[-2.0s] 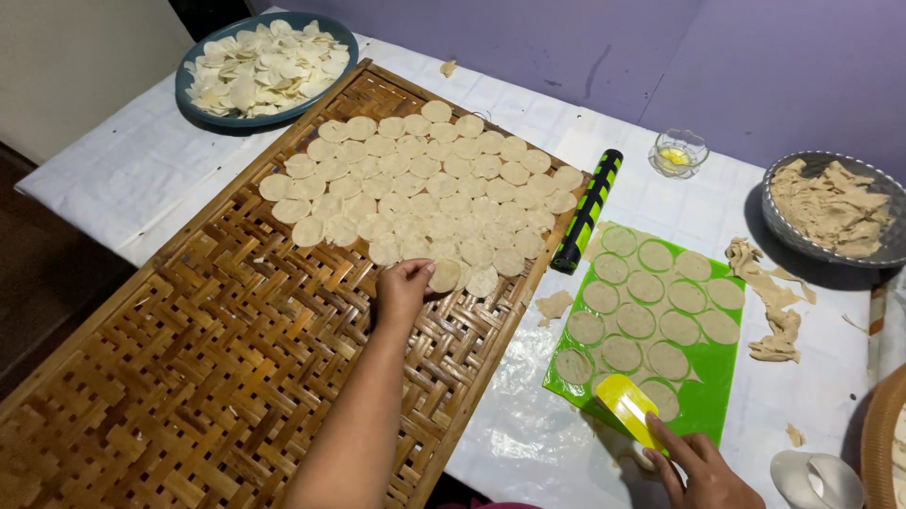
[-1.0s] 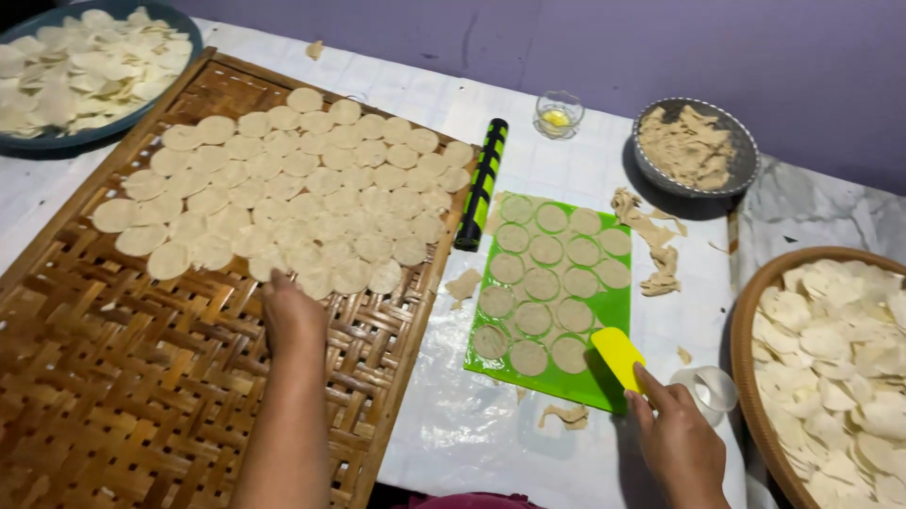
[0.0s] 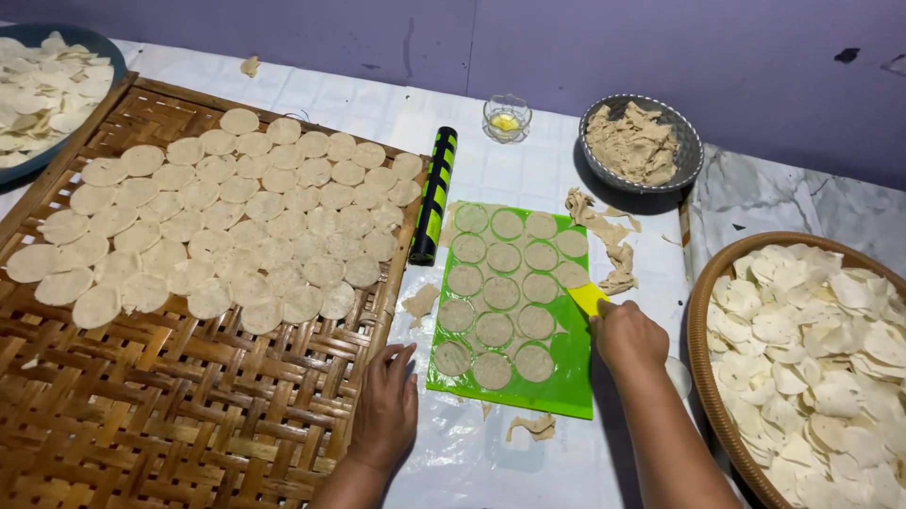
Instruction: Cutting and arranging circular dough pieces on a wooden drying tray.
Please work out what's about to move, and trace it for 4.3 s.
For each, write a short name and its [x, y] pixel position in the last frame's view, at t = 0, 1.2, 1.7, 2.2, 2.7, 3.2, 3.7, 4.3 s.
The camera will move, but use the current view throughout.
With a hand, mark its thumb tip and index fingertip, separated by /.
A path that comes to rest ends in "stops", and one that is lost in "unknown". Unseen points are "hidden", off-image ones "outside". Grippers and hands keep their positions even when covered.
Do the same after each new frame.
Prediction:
yellow plastic spatula: [590, 300] [477, 365] [480, 364] [475, 359] [592, 293] [582, 269] [577, 246] [442, 327]
round dough piece: [571, 276] [426, 353] [248, 321] [232, 318] [212, 328] stops
round dough piece: [572, 243] [572, 243] [572, 243] [572, 243] [572, 243] [572, 243] [562, 228] [413, 323]
left hand: [412, 379]/[412, 346] [408, 351]/[413, 344] [230, 325]/[232, 313] [218, 333]/[209, 319] [290, 355]/[273, 330] [319, 371]/[312, 340] [312, 353]/[303, 333] [388, 320]/[394, 315]
right hand: [596, 320]/[603, 307] [508, 398]/[498, 363] [508, 395]/[500, 363] [504, 392]/[493, 359] [598, 316]/[608, 303] [587, 290]/[600, 279] [581, 270]/[588, 253] [472, 353]/[456, 324]

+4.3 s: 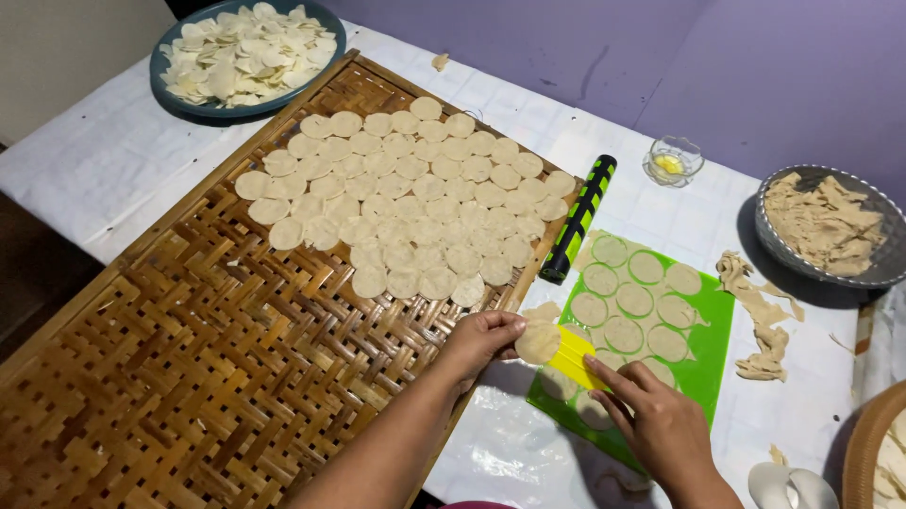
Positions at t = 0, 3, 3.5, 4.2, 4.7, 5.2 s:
yellow plastic spatula: [575, 358] [734, 407] [733, 415] [700, 437] [699, 419] [692, 394]
right hand: [600, 395]/[591, 360] [732, 447]/[748, 427] [738, 454]/[749, 433] [738, 478]/[731, 450] [727, 463]/[726, 437] [710, 437]/[712, 415]

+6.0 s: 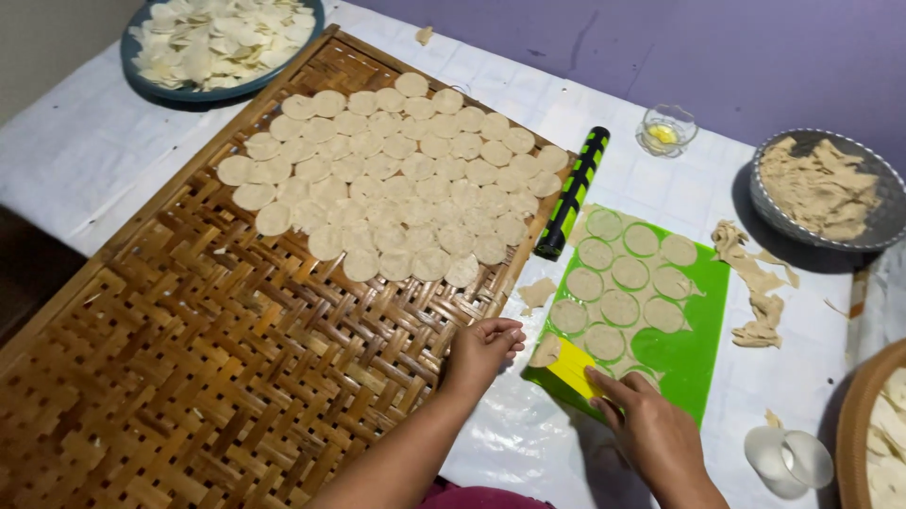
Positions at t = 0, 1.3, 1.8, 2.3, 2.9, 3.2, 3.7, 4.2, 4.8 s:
yellow plastic spatula: [573, 368] [582, 365] [588, 363] [656, 356] [688, 349] [691, 334] [610, 343] [583, 342] [590, 344]
round dough piece: [545, 351] [235, 215] [236, 214] [242, 210] stops
round dough piece: [664, 314] [664, 314] [664, 314] [664, 314] [664, 314] [678, 306] [578, 312] [461, 262] [244, 181]
left hand: [514, 335]/[521, 328] [251, 218]/[251, 209] [218, 217]/[223, 215] [227, 226]/[180, 208] [505, 343]/[508, 306] [529, 350]/[534, 321] [553, 307]/[566, 313] [444, 264]/[443, 255] [230, 184]/[231, 181]
right hand: [598, 406]/[596, 376] [602, 396]/[600, 366] [609, 395]/[607, 366] [671, 399]/[678, 374] [697, 380]/[703, 369] [694, 367]/[706, 350] [629, 387]/[626, 350] [603, 382]/[602, 350] [609, 380]/[610, 349]

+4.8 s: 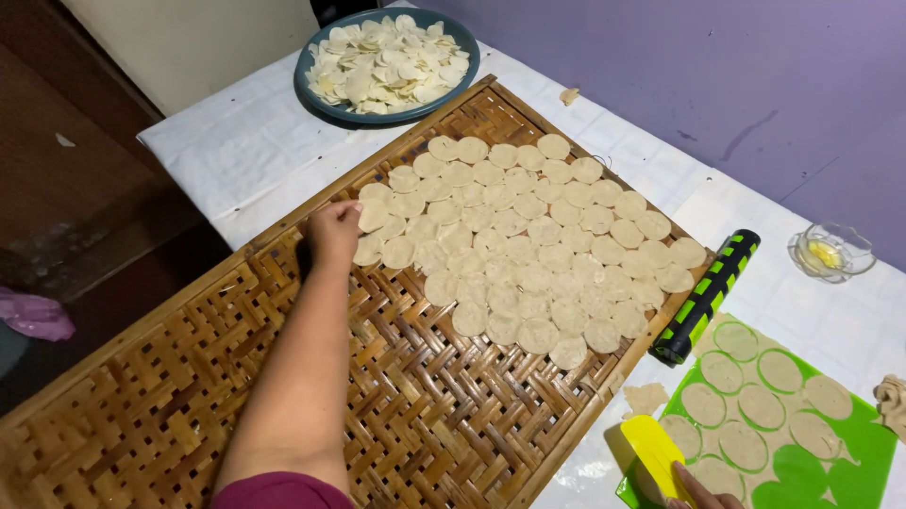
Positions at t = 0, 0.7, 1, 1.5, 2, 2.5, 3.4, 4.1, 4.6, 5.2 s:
yellow plastic spatula: [657, 455] [684, 467] outside [824, 447] [827, 457] [861, 505] [813, 465] [689, 466] [606, 414] [588, 426]
round dough piece: [371, 215] [349, 213] stops
round dough piece: [814, 434] [814, 434] [814, 434] [814, 434] [814, 434] [814, 434] [810, 429] [658, 426] [577, 376] [330, 189]
left hand: [355, 212]/[355, 208] [320, 216]/[288, 202] [439, 278]/[422, 243] [615, 486]/[635, 458] [610, 481]/[626, 457] [606, 479]/[623, 457] [605, 477]/[620, 455] [608, 395]/[628, 415] [568, 366]/[571, 359] [325, 186]/[326, 178]
right hand: [671, 504]/[680, 469] outside/[714, 491] outside [806, 492]/[825, 461] [817, 503]/[819, 491] outside outside/[815, 479] outside/[706, 487] [639, 476]/[623, 434] [618, 463]/[605, 442]

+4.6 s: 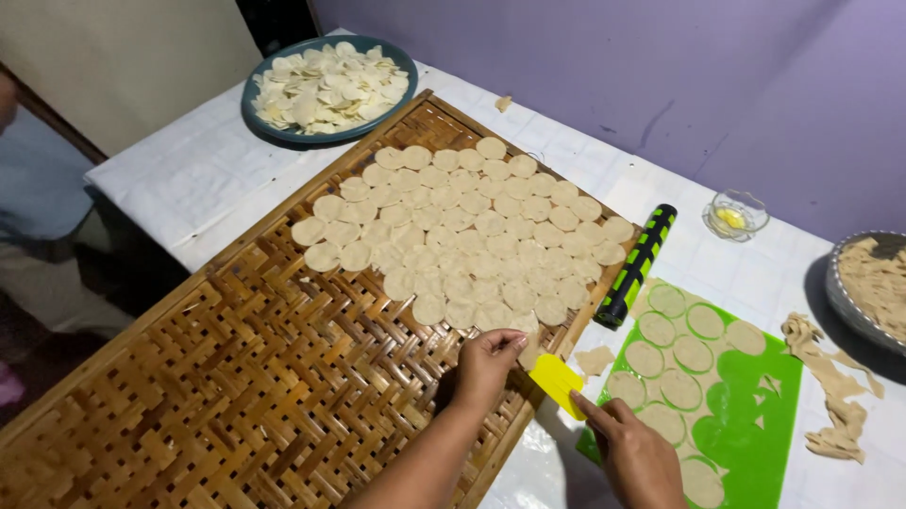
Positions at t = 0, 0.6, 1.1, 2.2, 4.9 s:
yellow plastic spatula: [561, 385] [557, 408] [554, 417] [746, 384] [577, 390]
round dough piece: [527, 351] [281, 211] [290, 212] [292, 198] [292, 198]
round dough piece: [745, 336] [745, 336] [745, 336] [745, 336] [319, 181]
left hand: [520, 344]/[523, 338] [274, 208]/[275, 201] [268, 213]/[272, 209] [531, 414]/[541, 385] [302, 169]/[290, 181]
right hand: [595, 435]/[577, 400] [588, 437]/[573, 419] [585, 443]/[570, 429] [767, 399]/[771, 411] [612, 424]/[601, 404]

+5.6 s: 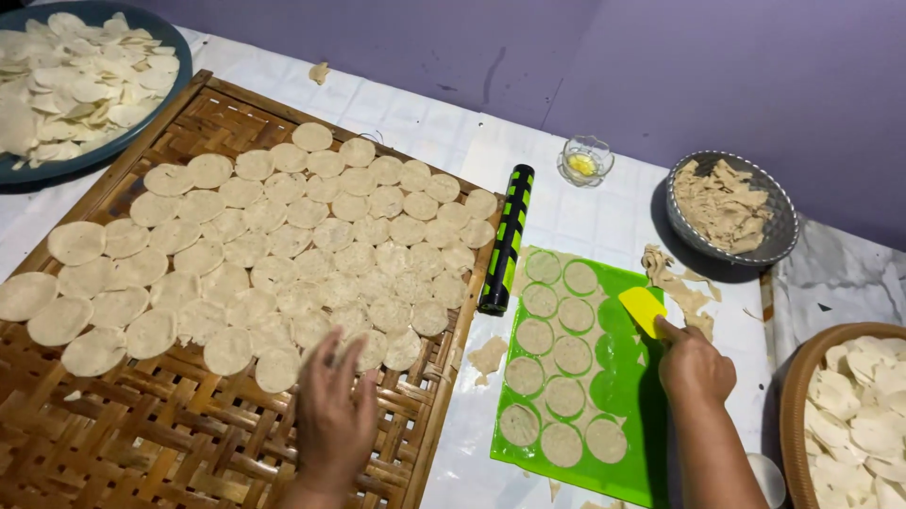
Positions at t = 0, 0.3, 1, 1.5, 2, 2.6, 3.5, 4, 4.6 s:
yellow plastic spatula: [646, 311] [612, 318] [690, 317] [679, 318] [665, 332] [644, 280] [607, 308] [596, 301] [519, 352]
round dough piece: [580, 277] [580, 277] [580, 277] [580, 277] [580, 277] [580, 277] [580, 277] [575, 276] [474, 342]
small dough scrap: hidden [591, 300] [670, 296] hidden hidden hidden hidden hidden hidden
left hand: [366, 376]/[359, 338] [450, 443]/[455, 410] [445, 446]/[452, 412] [445, 445]/[450, 412] [443, 445]/[448, 412] [441, 446]/[446, 414] [442, 445]/[447, 414] [443, 445]/[448, 413] [434, 337]/[463, 349]
right hand: [671, 340]/[659, 325] [636, 347]/[628, 328] [722, 354]/[707, 332] [696, 351]/[681, 343] [674, 344]/[664, 344] [649, 300]/[640, 309] [641, 332]/[628, 320] [630, 319]/[616, 311] [572, 383]/[549, 356]

